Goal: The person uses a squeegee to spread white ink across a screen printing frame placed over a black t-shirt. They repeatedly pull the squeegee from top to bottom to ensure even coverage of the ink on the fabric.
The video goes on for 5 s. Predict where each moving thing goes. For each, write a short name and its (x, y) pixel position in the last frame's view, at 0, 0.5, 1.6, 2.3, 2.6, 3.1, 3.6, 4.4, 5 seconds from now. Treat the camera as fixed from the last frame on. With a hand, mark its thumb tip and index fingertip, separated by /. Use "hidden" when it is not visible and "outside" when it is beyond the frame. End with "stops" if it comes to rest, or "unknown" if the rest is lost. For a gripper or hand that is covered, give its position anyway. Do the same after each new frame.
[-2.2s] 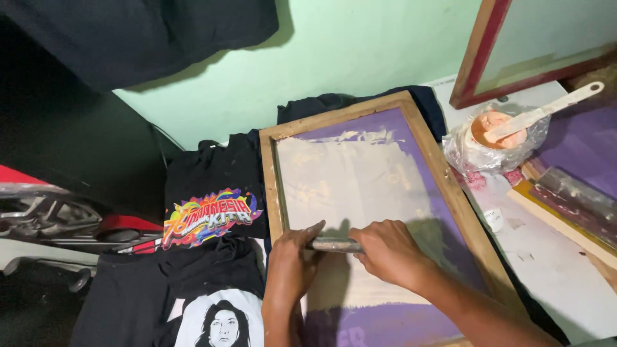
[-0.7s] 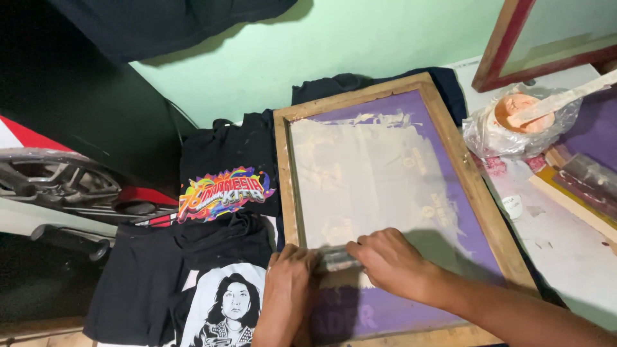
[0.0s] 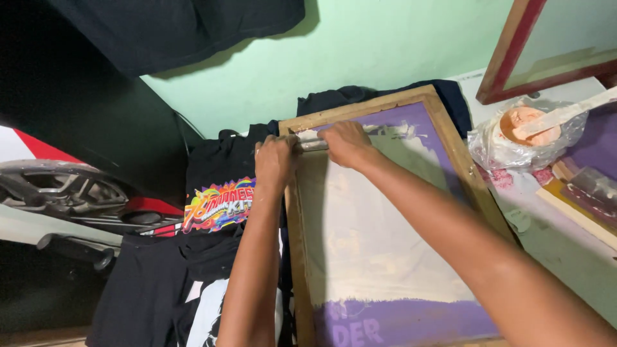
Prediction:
small metal squeegee with yellow blade: (314, 144) (322, 207) (346, 136) (364, 196) (383, 257) (376, 227) (320, 135) (351, 227) (391, 272)
left hand: (294, 151)/(298, 146) (301, 215)/(307, 211) (333, 139)/(330, 134) (346, 200)/(346, 200) (362, 270)/(364, 259) (353, 241)/(356, 207) (305, 154)/(298, 122) (298, 223)/(310, 196) (328, 223)/(318, 197)
right hand: (328, 152)/(327, 144) (344, 213)/(345, 211) (363, 144)/(358, 133) (383, 203)/(380, 200) (416, 265)/(397, 255) (396, 238)/(391, 226) (336, 142)/(328, 130) (372, 240)/(365, 231) (421, 292)/(399, 259)

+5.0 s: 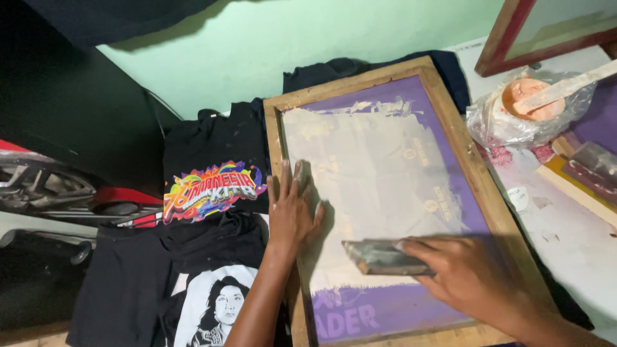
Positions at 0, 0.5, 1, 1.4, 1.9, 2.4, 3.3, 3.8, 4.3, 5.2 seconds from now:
small metal squeegee with yellow blade: (390, 257) (408, 245) (414, 250) (414, 234) (395, 174) (388, 189) (395, 258) (360, 141) (403, 268) (405, 191)
left hand: (323, 207)/(311, 180) (311, 175)/(304, 158) (301, 147)/(296, 131) (308, 152)/(295, 135) (335, 238)/(331, 216) (346, 289)/(347, 278) (321, 203)/(317, 183) (319, 199)/(321, 188) (341, 189)/(342, 173) (347, 217)/(345, 203)
right hand: (421, 277)/(399, 244) (416, 259)/(414, 233) (422, 264)/(423, 244) (422, 248)/(415, 223) (403, 188)/(405, 170) (397, 202)/(398, 181) (428, 267)/(407, 247) (372, 149)/(368, 136) (435, 278)/(408, 256) (425, 206)/(416, 190)

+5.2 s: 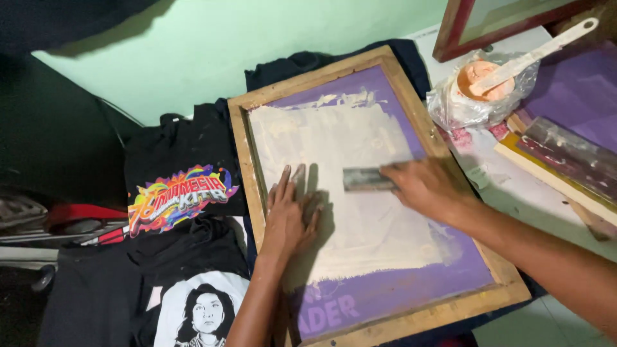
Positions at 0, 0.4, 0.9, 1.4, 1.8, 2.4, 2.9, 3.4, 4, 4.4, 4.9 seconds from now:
small metal squeegee with yellow blade: (376, 179) (410, 242) (364, 107) (357, 118) (355, 122) (370, 155) (377, 156) (354, 112) (386, 204) (405, 206) (362, 174)
left hand: (320, 210)/(318, 196) (327, 190)/(327, 166) (328, 195)/(329, 174) (326, 195)/(324, 171) (325, 194)/(323, 172) (320, 193)/(321, 170) (318, 196)/(320, 168) (317, 193)/(320, 168) (316, 193)/(321, 169) (313, 192)/(319, 164) (298, 184)/(302, 166)
right hand: (396, 192)/(387, 177) (434, 251)/(412, 234) (374, 116)/(368, 98) (370, 124)/(364, 109) (373, 127)/(361, 113) (392, 169)/(373, 148) (404, 170)/(392, 151) (372, 119)/(358, 104) (416, 213)/(393, 195) (428, 220)/(405, 197) (380, 181)/(366, 166)

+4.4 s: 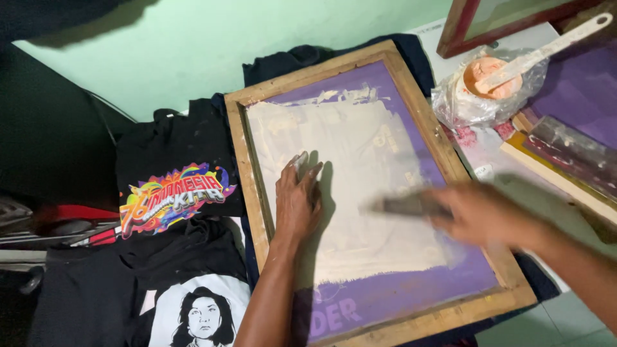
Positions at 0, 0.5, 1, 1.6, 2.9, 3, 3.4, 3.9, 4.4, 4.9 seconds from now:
small metal squeegee with yellow blade: (410, 207) (366, 174) (394, 234) (337, 130) (320, 156) (325, 170) (348, 217) (304, 129) (358, 243) (395, 250)
left hand: (315, 191)/(320, 162) (299, 184)/(303, 165) (300, 186)/(308, 163) (297, 185)/(303, 157) (259, 178)/(252, 156) (258, 179)/(252, 157) (258, 175)/(257, 159) (265, 171)/(262, 159) (285, 181)/(281, 152) (276, 181)/(274, 153)
right hand: (433, 222)/(409, 198) (383, 181)/(370, 165) (429, 242)/(404, 223) (356, 136)/(342, 121) (338, 159)/(320, 149) (346, 176)/(326, 164) (378, 228)/(358, 206) (324, 135)/(310, 122) (387, 248)/(361, 235) (426, 261)/(399, 238)

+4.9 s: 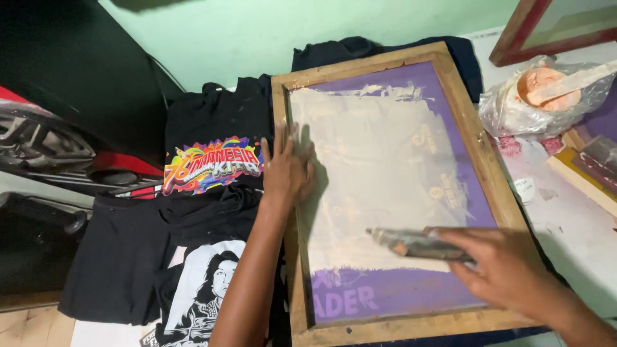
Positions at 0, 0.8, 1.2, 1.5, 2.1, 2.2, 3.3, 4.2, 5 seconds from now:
small metal squeegee with yellow blade: (422, 246) (431, 201) (343, 119) (317, 118) (354, 238) (358, 249) (359, 132) (373, 129) (376, 210)
left hand: (311, 164)/(313, 137) (323, 198)/(324, 174) (337, 218)/(329, 192) (322, 242)/(318, 212) (282, 218)/(290, 179) (287, 217)/(294, 177) (349, 232)/(337, 215) (329, 203)/(320, 193) (318, 203)/(315, 186)
right hand: (453, 261)/(428, 235) (449, 219)/(447, 195) (361, 130)/(352, 115) (338, 123)/(326, 117) (384, 242)/(355, 229) (389, 258)/(359, 239) (382, 144)/(365, 126) (390, 149)/(383, 129) (400, 224)/(379, 204)

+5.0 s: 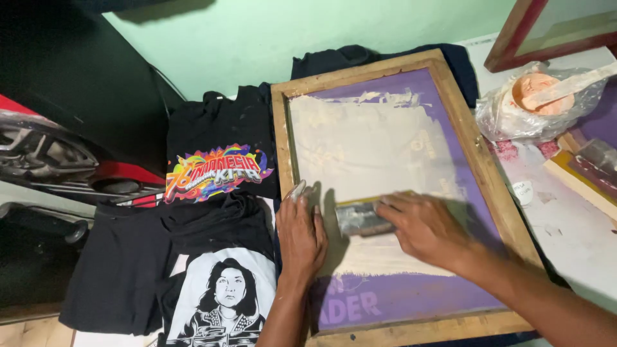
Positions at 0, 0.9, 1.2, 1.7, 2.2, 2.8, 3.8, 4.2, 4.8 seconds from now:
small metal squeegee with yellow blade: (374, 215) (374, 222) (372, 223) (373, 230) (363, 147) (314, 103) (330, 175) (335, 218) (366, 113)
left hand: (316, 209)/(313, 193) (318, 212)/(313, 192) (318, 211)/(312, 191) (317, 211)/(312, 190) (317, 214)/(311, 187) (315, 212)/(309, 185) (307, 232)/(276, 185) (276, 246)/(256, 188) (293, 212)/(277, 183)
right hand: (398, 229)/(377, 209) (395, 234)/(379, 213) (391, 236)/(382, 213) (397, 236)/(385, 225) (369, 156)/(362, 141) (323, 111)/(321, 101) (350, 179)/(338, 172) (362, 222)/(338, 211) (378, 122)/(370, 107)

